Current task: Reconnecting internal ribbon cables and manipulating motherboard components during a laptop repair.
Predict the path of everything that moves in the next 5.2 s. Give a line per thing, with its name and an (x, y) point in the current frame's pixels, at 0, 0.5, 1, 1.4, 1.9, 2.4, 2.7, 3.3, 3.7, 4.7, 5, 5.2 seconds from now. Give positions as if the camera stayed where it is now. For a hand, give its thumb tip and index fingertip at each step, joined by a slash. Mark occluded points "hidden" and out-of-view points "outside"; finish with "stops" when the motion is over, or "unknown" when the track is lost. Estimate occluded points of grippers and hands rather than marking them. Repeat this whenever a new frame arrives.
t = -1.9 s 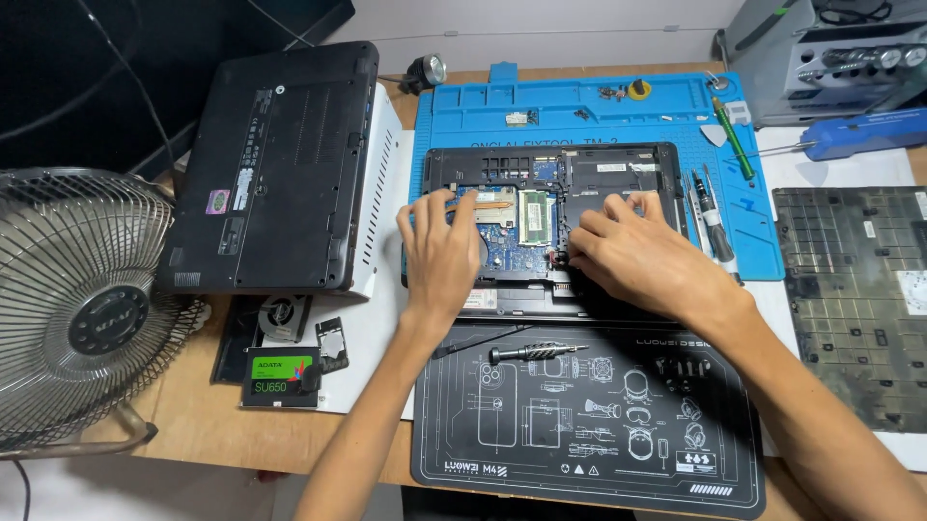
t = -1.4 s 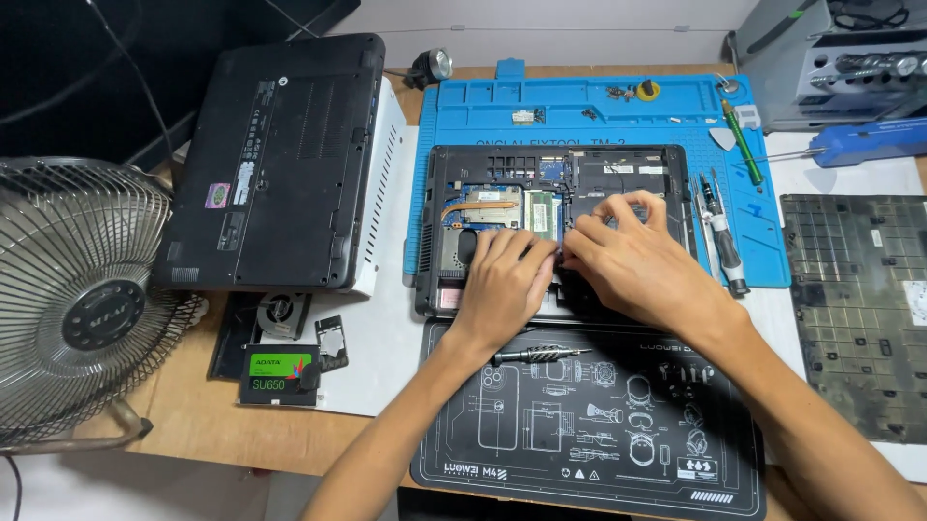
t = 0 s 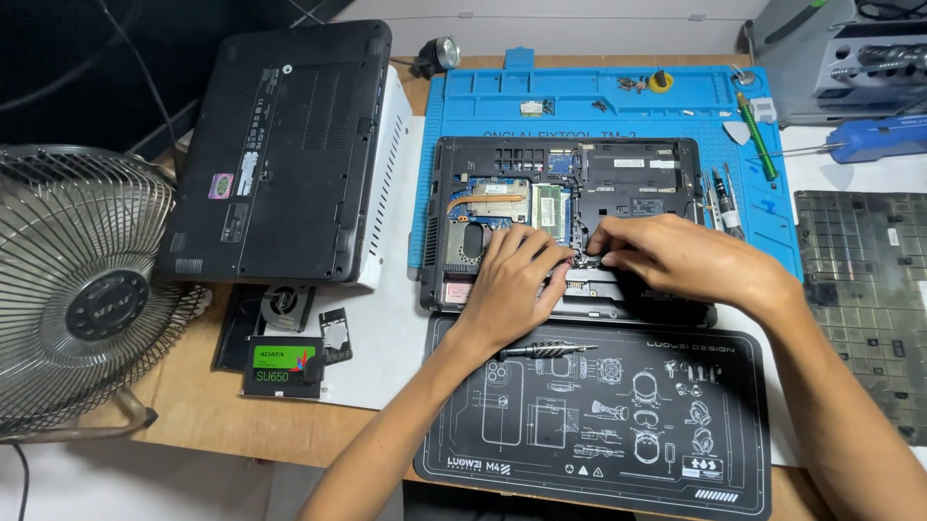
right hand: (613, 261)/(599, 261) (607, 260)/(593, 255) (606, 261)/(587, 251) (608, 262)/(589, 251) (613, 260)/(603, 266) (609, 261)/(600, 263) (609, 260)/(599, 262) (614, 282)/(613, 288) (614, 276)/(610, 281) (616, 266)/(615, 274) stops

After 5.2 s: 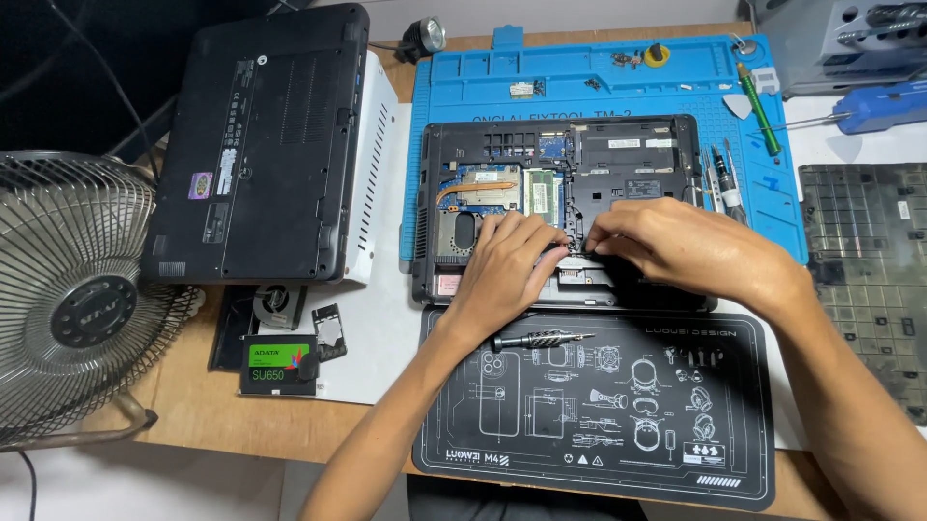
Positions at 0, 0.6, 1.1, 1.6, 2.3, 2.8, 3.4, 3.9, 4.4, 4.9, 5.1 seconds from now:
black tweezers: hidden hidden hidden (507, 323) (507, 323) (507, 323) (485, 344) (598, 179) (608, 200) (604, 211) (589, 230)
silver precision screwdriver: (542, 340) (542, 340) (542, 340) (542, 340) (542, 340) (510, 353) (459, 374) (526, 351) stops
thin black antenna wires: (578, 243) (580, 242) (577, 244) (604, 231) (610, 246) (577, 219) stops
left hand: (565, 251)/(558, 247) (568, 250)/(561, 250) (566, 251)/(561, 247) (567, 251)/(562, 248) (551, 256)/(566, 240) (510, 247)/(559, 251) (511, 246)/(562, 250) (513, 246)/(559, 248) (513, 247)/(557, 250) (519, 248)/(556, 251) (546, 256)/(562, 248)
right hand: (605, 251)/(603, 257) (605, 250)/(604, 257) (601, 250)/(599, 254) (651, 204)/(633, 203) (672, 269)/(667, 272) (509, 322)/(510, 320) (504, 337)/(514, 335) (574, 206)/(575, 185) (587, 227)/(590, 210) (591, 237)/(591, 220) (582, 247)/(585, 238)

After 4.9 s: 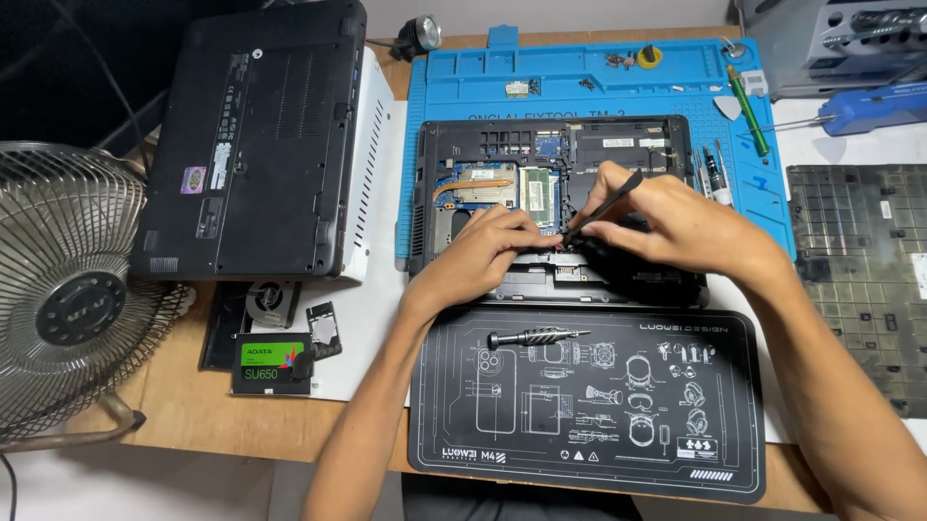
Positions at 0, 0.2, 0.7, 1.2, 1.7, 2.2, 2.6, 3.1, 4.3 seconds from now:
black tweezers: (603, 207) (588, 225) (591, 225) (579, 237) (564, 276) (549, 315) stops
thin black antenna wires: (579, 212) (579, 212) (579, 212) (579, 212) (579, 212) (579, 212) (582, 220) (583, 225) (559, 227)
left hand: (516, 244)/(553, 247) (544, 252)/(559, 244) (555, 250)/(550, 251) (550, 249)/(543, 259) (537, 221)/(557, 217) (546, 233)/(561, 226) (570, 248)/(571, 234) (582, 243)/(577, 233) (574, 245)/(572, 215)
right hand: (589, 232)/(589, 216) (581, 242)/(583, 234) (581, 254)/(577, 235) (584, 258)/(568, 243) (564, 324)/(548, 316) (611, 262)/(608, 246) (601, 249)/(605, 255) (601, 248)/(609, 249) (592, 253)/(579, 233)

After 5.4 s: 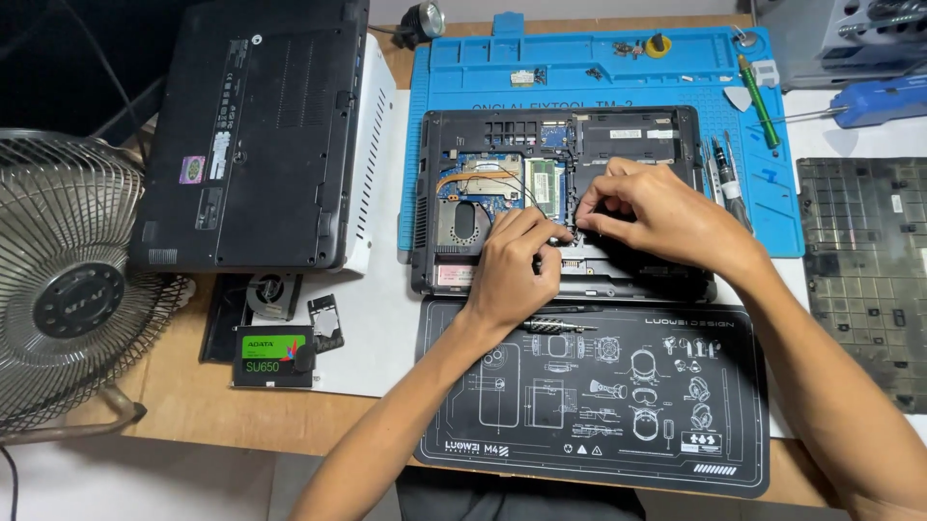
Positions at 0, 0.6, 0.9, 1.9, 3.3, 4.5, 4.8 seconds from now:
thin black antenna wires: (558, 213) (547, 197) (547, 196) (578, 219) (583, 205) (587, 199) (584, 196)
left hand: (544, 245)/(568, 244) (544, 248)/(567, 245) (545, 245)/(567, 242) (567, 234)/(582, 220) (545, 240)/(563, 247) (550, 242)/(577, 240) (546, 241)/(578, 236)

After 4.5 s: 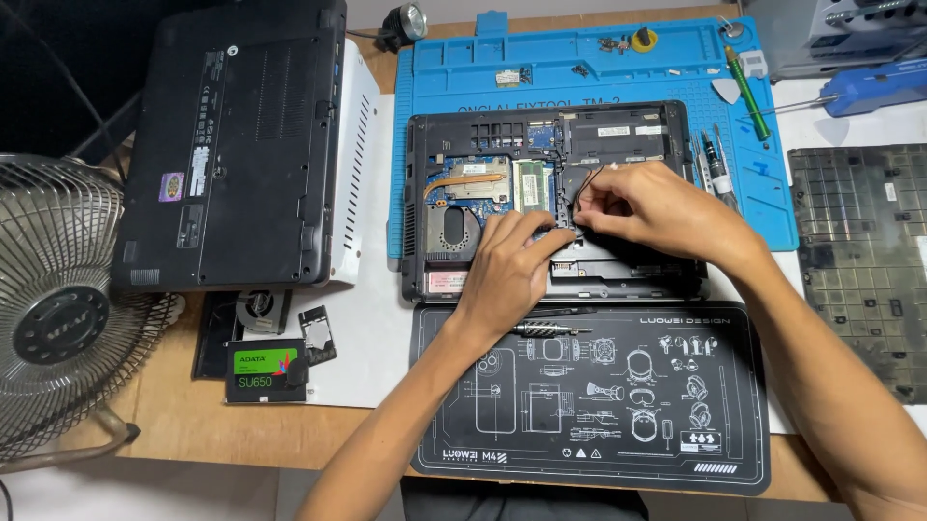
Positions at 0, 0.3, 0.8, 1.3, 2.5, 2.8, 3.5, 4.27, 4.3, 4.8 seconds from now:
left hand: (541, 244)/(568, 240) (537, 243)/(570, 236) (529, 237)/(562, 230) (530, 237)/(562, 228) (559, 239)/(569, 218) (568, 237)/(574, 207) stops
right hand: (588, 221)/(593, 221) (578, 220)/(584, 220) (572, 201)/(575, 201) (573, 193)/(573, 187) (587, 224)/(590, 215) (582, 225)/(578, 217) (583, 224)/(582, 217) (584, 224)/(585, 217) (583, 224)/(585, 217) (582, 233)/(590, 221)

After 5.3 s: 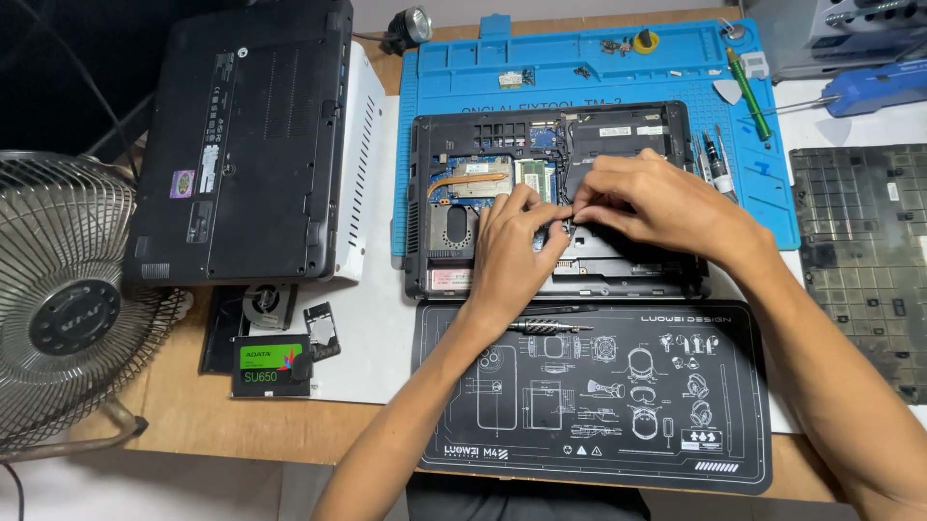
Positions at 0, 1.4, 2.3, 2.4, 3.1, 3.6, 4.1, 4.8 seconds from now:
left hand: (557, 229)/(568, 221) (542, 236)/(569, 225) stops
right hand: (582, 220)/(590, 218) (577, 150)/(576, 149) (567, 178)/(573, 173) (570, 180)/(578, 177) (565, 181)/(582, 184) (562, 195)/(581, 188) (565, 180)/(567, 177) (571, 189)/(583, 180)

